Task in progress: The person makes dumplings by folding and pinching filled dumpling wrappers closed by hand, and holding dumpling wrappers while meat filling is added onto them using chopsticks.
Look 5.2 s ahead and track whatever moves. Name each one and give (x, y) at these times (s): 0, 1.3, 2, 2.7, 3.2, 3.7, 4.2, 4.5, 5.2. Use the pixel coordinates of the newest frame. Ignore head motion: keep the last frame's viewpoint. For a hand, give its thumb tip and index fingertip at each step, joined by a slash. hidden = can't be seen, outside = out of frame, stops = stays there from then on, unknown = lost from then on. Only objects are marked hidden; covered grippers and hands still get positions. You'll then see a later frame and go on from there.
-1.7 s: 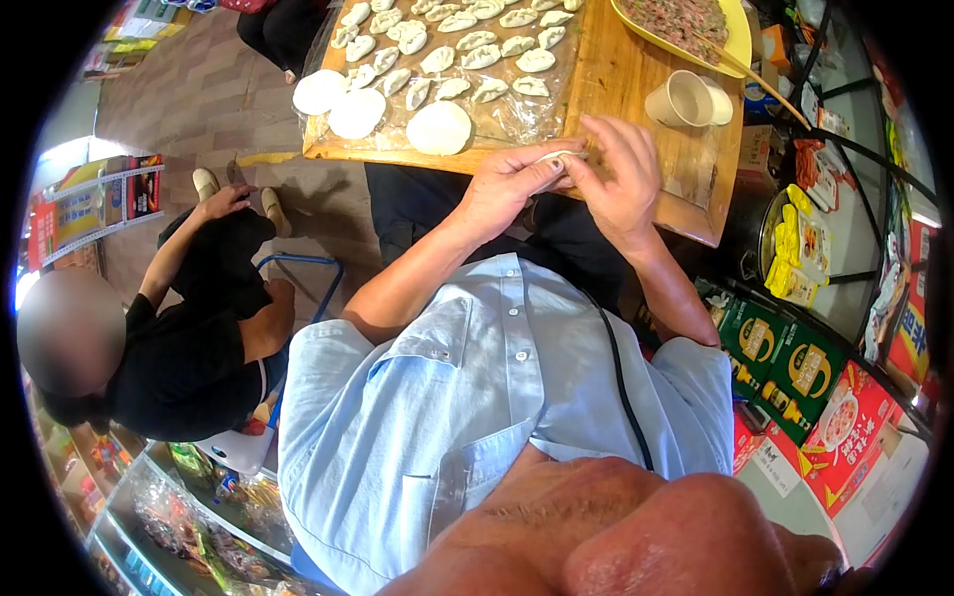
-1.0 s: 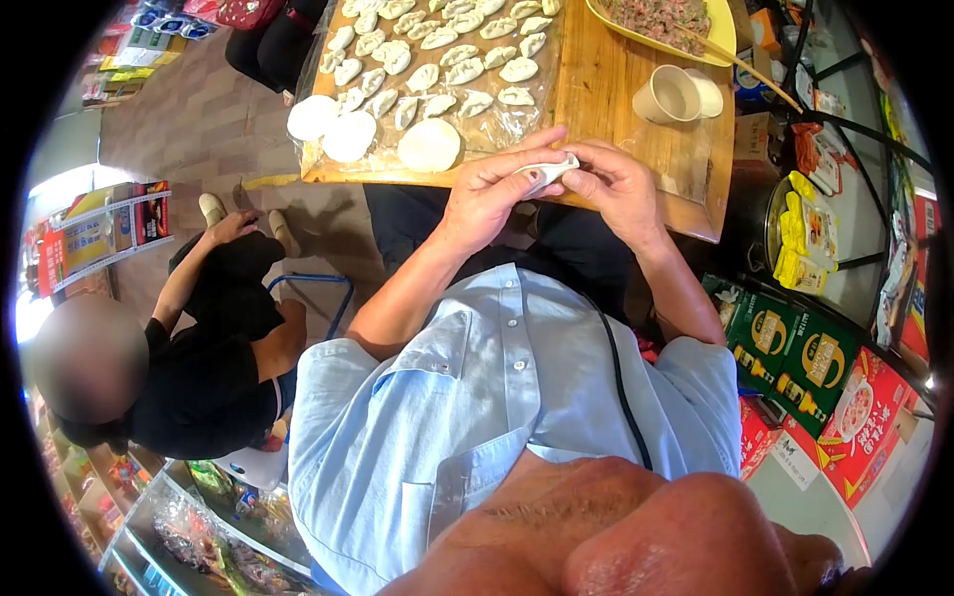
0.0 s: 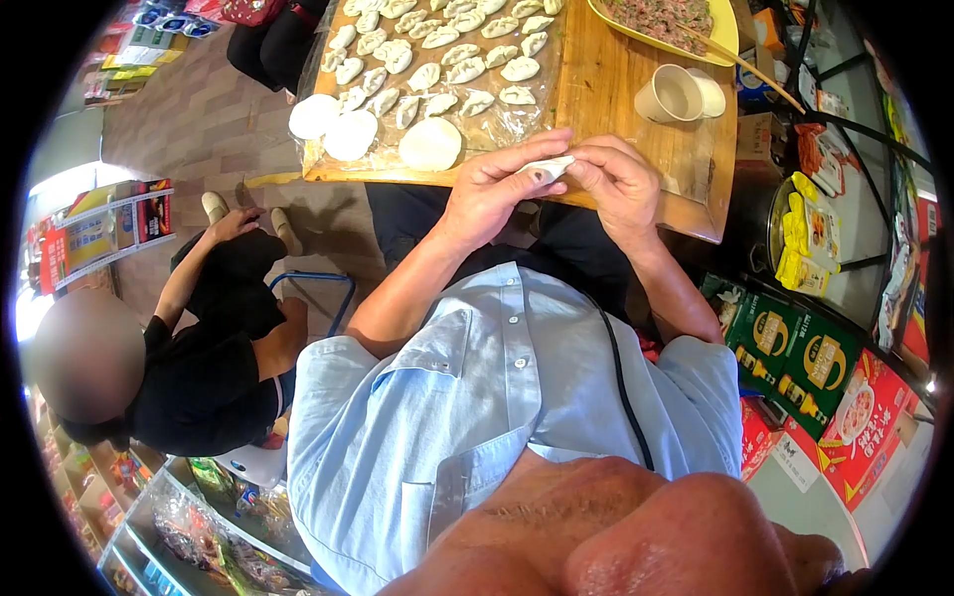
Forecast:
pleated dumpling: (547, 170) (538, 159) (532, 163) (528, 157) (536, 159) (525, 158) (520, 155) (521, 157) (517, 146)
left hand: (542, 174)/(562, 145) (545, 160)/(551, 154) (545, 166)/(551, 164) (533, 154)/(537, 148) (542, 160)/(547, 152) (531, 161)/(535, 149) (526, 160)/(527, 144) (529, 162)/(530, 145) (516, 155)/(522, 125)
right hand: (571, 165)/(573, 159) (567, 172)/(570, 162) (562, 163)/(564, 155) (556, 169)/(561, 160) (559, 170)/(565, 154) (558, 161)/(563, 154) (555, 162)/(560, 143) (551, 161)/(553, 144) (554, 152)/(557, 144)

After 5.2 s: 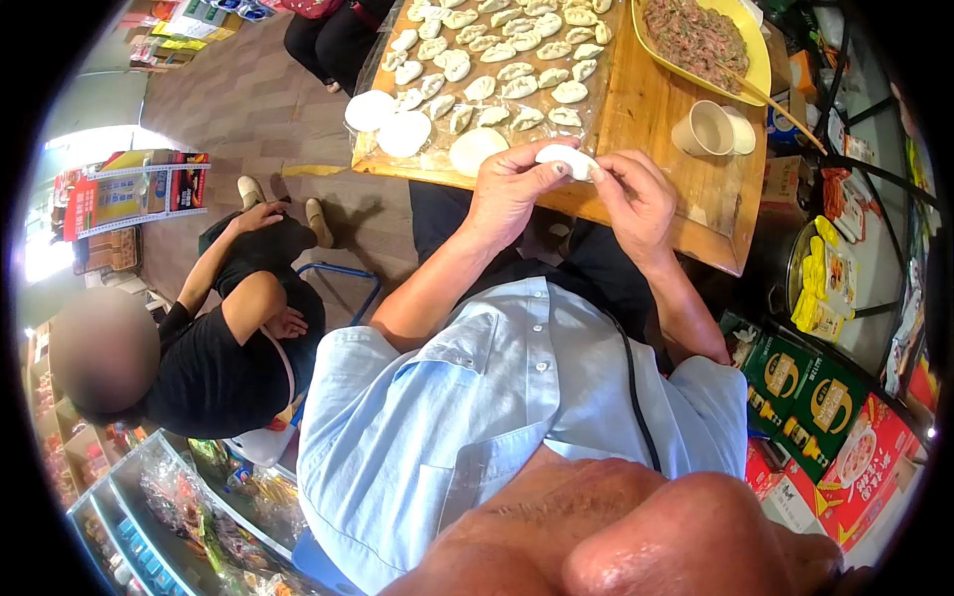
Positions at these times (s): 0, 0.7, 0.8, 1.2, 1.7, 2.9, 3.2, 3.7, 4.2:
left hand: (564, 169)/(571, 143) (563, 164)/(572, 151) (566, 164)/(573, 151) (569, 165)/(575, 162) (569, 178)/(576, 173) (561, 175)/(568, 166) (552, 167)/(559, 159) (558, 174)/(566, 167) (552, 168)/(558, 161)
right hand: (598, 171)/(602, 164) (595, 173)/(598, 163) (594, 174)/(598, 164) (591, 180)/(595, 171) (588, 178)/(592, 167) (586, 173)/(590, 164) (575, 179)/(579, 170) (578, 172)/(582, 163) (571, 176)/(577, 167)

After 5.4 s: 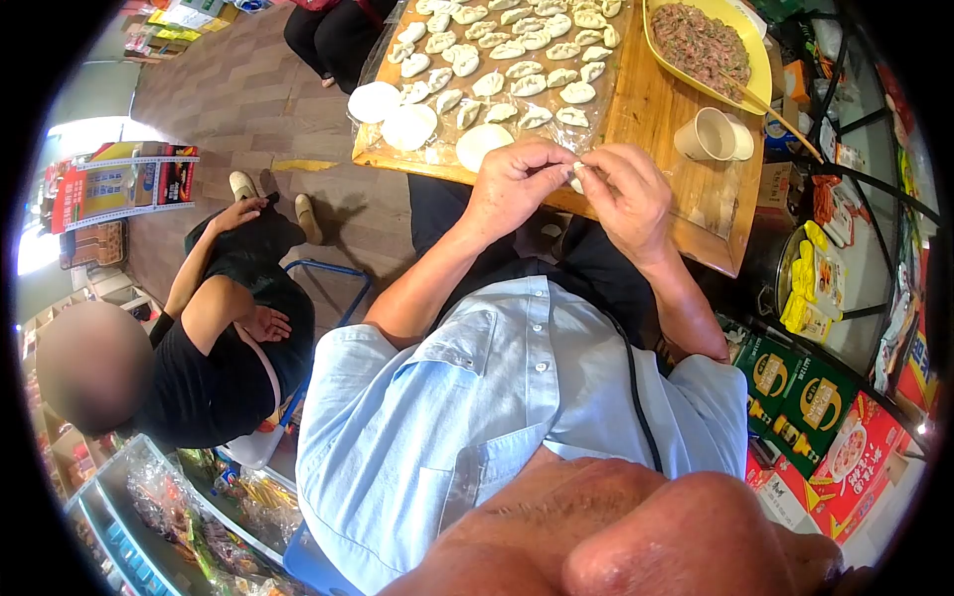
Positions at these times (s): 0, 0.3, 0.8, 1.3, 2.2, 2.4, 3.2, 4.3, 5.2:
pleated dumpling: (575, 176) (572, 177) (575, 175) (578, 166) (578, 152) (579, 152) (577, 153) (559, 146) (519, 128)
left hand: (566, 173)/(571, 166) (566, 178)/(572, 167) (572, 176)/(578, 165) (561, 157)/(563, 152) (564, 158)/(566, 140) (564, 160)/(568, 142) (559, 153)/(560, 143) (557, 155)/(559, 132) (513, 142)/(507, 109)
right hand: (585, 170)/(593, 162) (587, 171)/(591, 163) (588, 165)/(588, 157) (603, 163)/(601, 145) (599, 166)/(608, 157) (602, 163)/(607, 157) (587, 165)/(599, 137) (566, 163)/(567, 124) (526, 141)/(522, 114)

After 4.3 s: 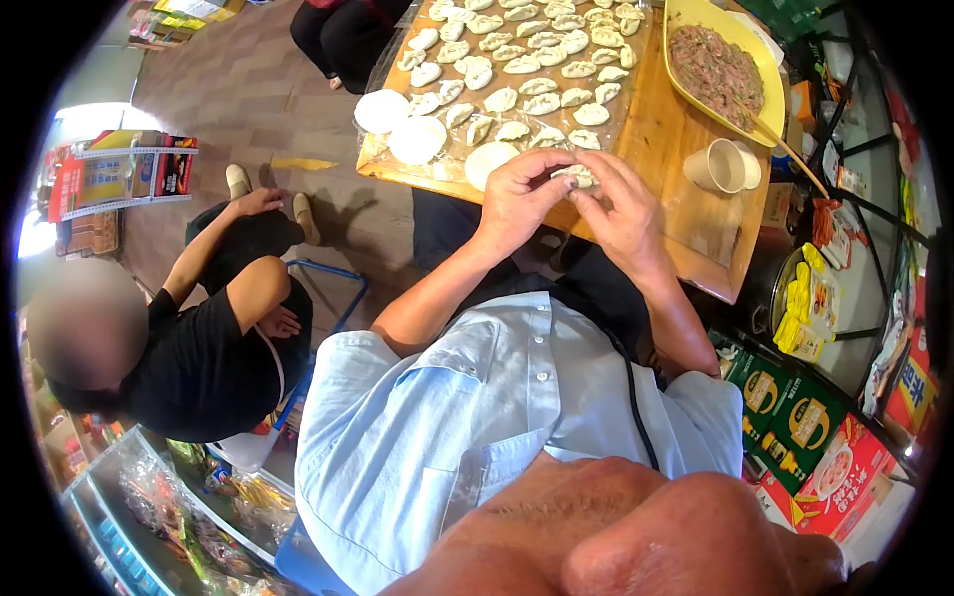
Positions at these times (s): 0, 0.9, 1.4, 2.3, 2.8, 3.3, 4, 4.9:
pleated dumpling: (574, 176) (546, 159) (562, 103) (580, 72) stops
round dumpling wrapper: (489, 164) (489, 164) (489, 164) (489, 164) (489, 164) (482, 166) (497, 203) (556, 209)
left hand: (570, 183)/(573, 160) (526, 167)/(521, 132) (509, 177)/(504, 143) (494, 202)/(490, 171) (464, 207)/(460, 185) (473, 221)/(476, 204) (484, 199)/(500, 186) (554, 209)/(565, 195)
right hand: (579, 194)/(583, 154) (540, 167)/(537, 139) (544, 105)/(551, 82) (571, 79)/(575, 59) (524, 183)/(510, 166) (515, 186)/(507, 175) (524, 235)/(518, 212) (585, 204)/(592, 192)

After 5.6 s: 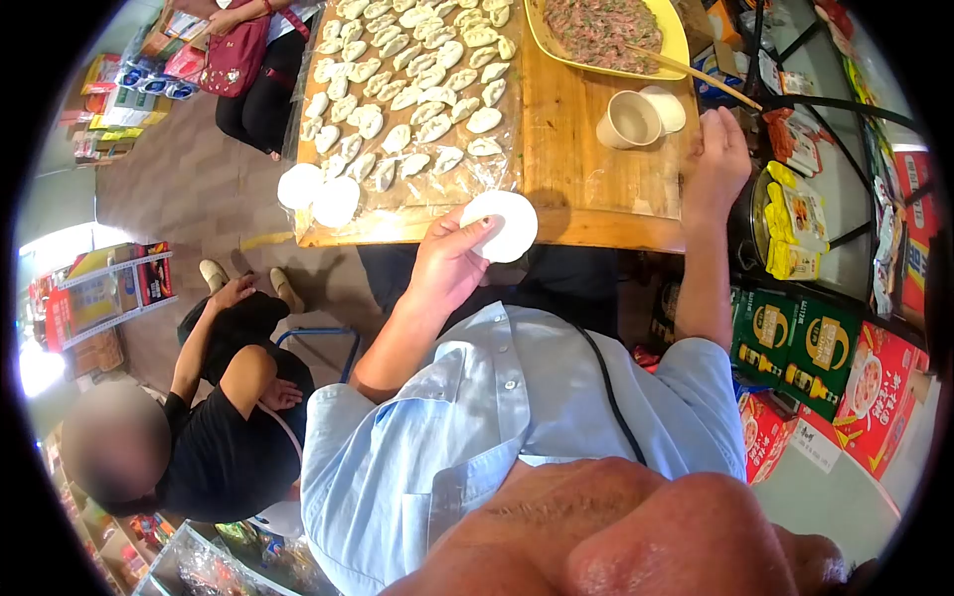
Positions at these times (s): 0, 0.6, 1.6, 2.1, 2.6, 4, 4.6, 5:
round dumpling wrapper: (499, 226) (512, 242) (499, 239) (500, 238) (498, 238) (487, 188) stops
pair of wooden chopsticks: (695, 73) (695, 60) (696, 45) (690, 42) (685, 35) (612, 173) (590, 187) (592, 186)
left hand: (483, 223)/(496, 202) (500, 235)/(515, 217) (486, 231)/(502, 214) (485, 230)/(501, 213) (486, 231)/(500, 213) (423, 163)/(482, 154) (429, 171)/(481, 166) (432, 171)/(480, 165)
right hand: (707, 115)/(706, 109) (693, 44)/(688, 46) (687, 26)/(684, 31) (682, 24)/(676, 29) (682, 17)/(677, 19) (640, 157)/(614, 152) (613, 185)/(589, 168) (621, 178)/(596, 164)

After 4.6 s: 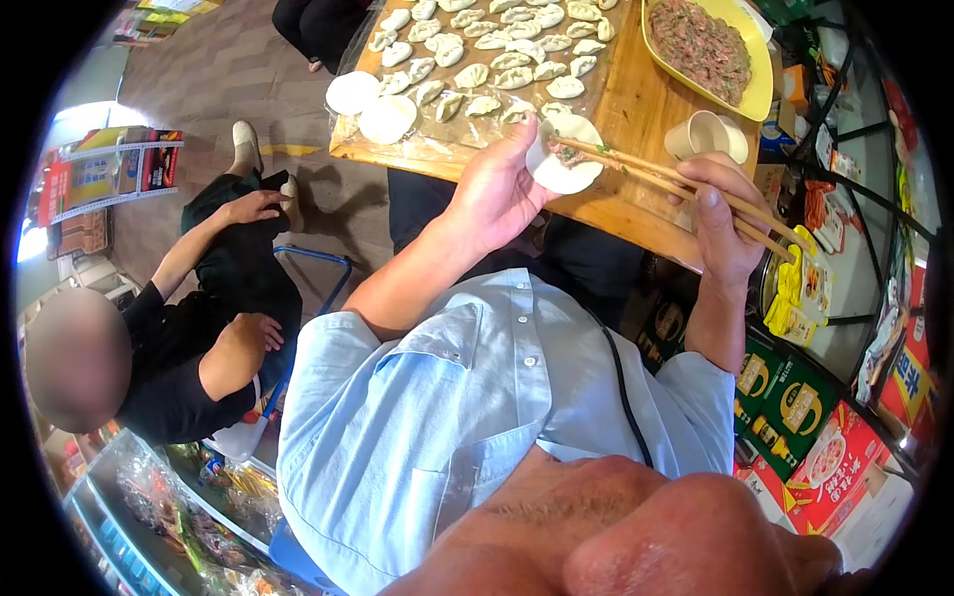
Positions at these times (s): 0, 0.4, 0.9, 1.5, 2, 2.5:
round dumpling wrapper: (565, 153) (565, 154) (564, 161) (556, 157) (549, 154) (543, 154)
pair of wooden chopsticks: (678, 183) (679, 183) (687, 193) (659, 200) (652, 200) (644, 201)
portion of meat filling: (566, 152) (566, 151) (567, 156) (553, 148) (546, 148) (544, 150)
right hand: (706, 189)/(686, 166) (714, 186)/(692, 165) (701, 186)/(689, 165) (657, 200)/(659, 177) (651, 208)/(652, 182) (645, 210)/(646, 183)

